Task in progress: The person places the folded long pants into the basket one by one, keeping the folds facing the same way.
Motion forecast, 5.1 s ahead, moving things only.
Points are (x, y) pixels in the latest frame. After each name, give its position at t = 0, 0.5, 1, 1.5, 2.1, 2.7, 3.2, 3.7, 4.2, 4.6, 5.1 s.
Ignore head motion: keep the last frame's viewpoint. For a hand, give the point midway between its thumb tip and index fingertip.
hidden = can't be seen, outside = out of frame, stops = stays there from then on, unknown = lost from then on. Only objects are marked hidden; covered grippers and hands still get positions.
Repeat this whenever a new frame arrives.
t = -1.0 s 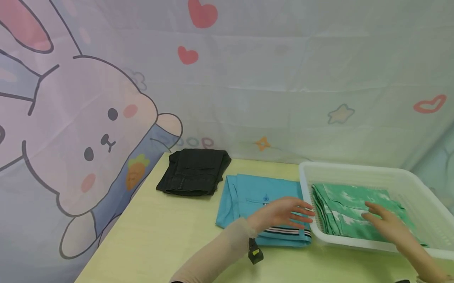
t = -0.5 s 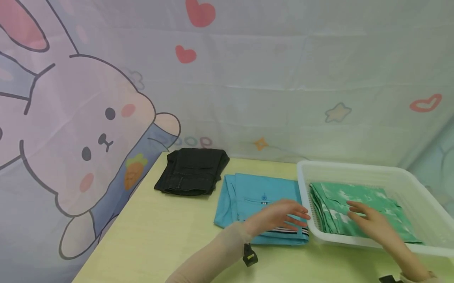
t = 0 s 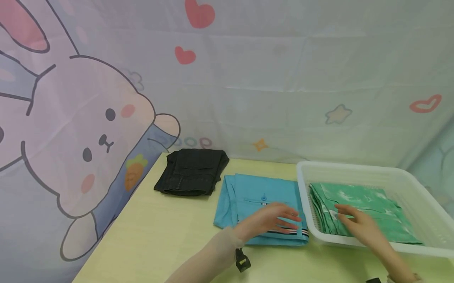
left hand: (292, 208) (282, 206) (269, 204) (256, 200) (239, 193) (224, 190) (220, 189) (218, 192) (215, 193) stops
right hand: (327, 205) (322, 205) (312, 203) (304, 203) (291, 204) (283, 201) (279, 199) (279, 202) (278, 204) (273, 205) (267, 206)

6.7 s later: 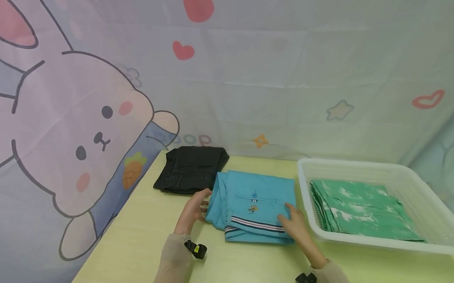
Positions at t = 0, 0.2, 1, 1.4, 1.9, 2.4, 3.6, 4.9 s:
left hand: (210, 191) (210, 191) (213, 192) (214, 193) (216, 192) (220, 190) (216, 190) (216, 192)
right hand: (279, 205) (280, 205) (281, 206) (280, 204) (284, 204) (288, 202) (286, 203) (283, 202)

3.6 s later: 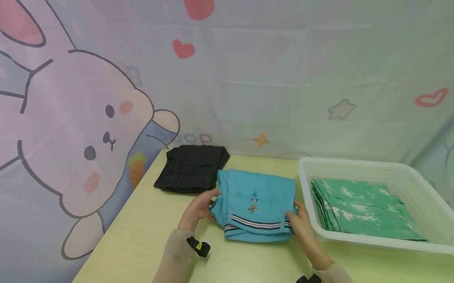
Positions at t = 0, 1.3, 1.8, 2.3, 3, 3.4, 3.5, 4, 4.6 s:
right hand: (287, 202) (284, 201) (284, 201) (283, 199) (281, 198) (282, 197) (283, 197) (282, 196) (281, 194)

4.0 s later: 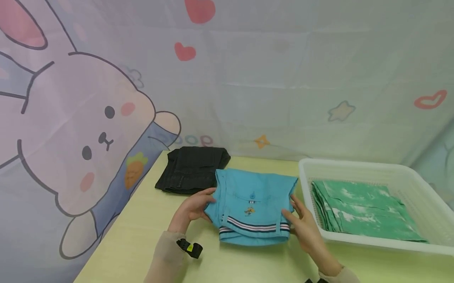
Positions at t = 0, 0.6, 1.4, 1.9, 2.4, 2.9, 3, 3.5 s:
folded light blue pants: (251, 204) (250, 203) (252, 202) (255, 201) (262, 198) (270, 195) (272, 195) (282, 194)
left hand: (217, 191) (215, 189) (216, 187) (218, 187) (220, 183) (226, 181) (227, 180) (236, 180)
right hand: (282, 197) (281, 195) (287, 194) (292, 194) (301, 193) (311, 191) (313, 191) (325, 191)

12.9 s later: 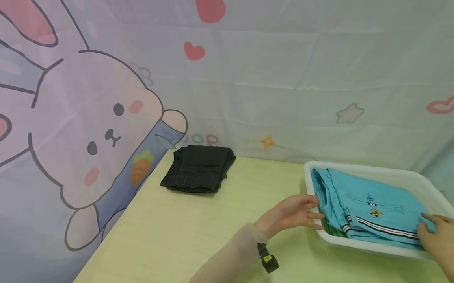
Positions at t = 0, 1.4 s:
left hand: (310, 197) (291, 196)
right hand: (415, 213) (348, 208)

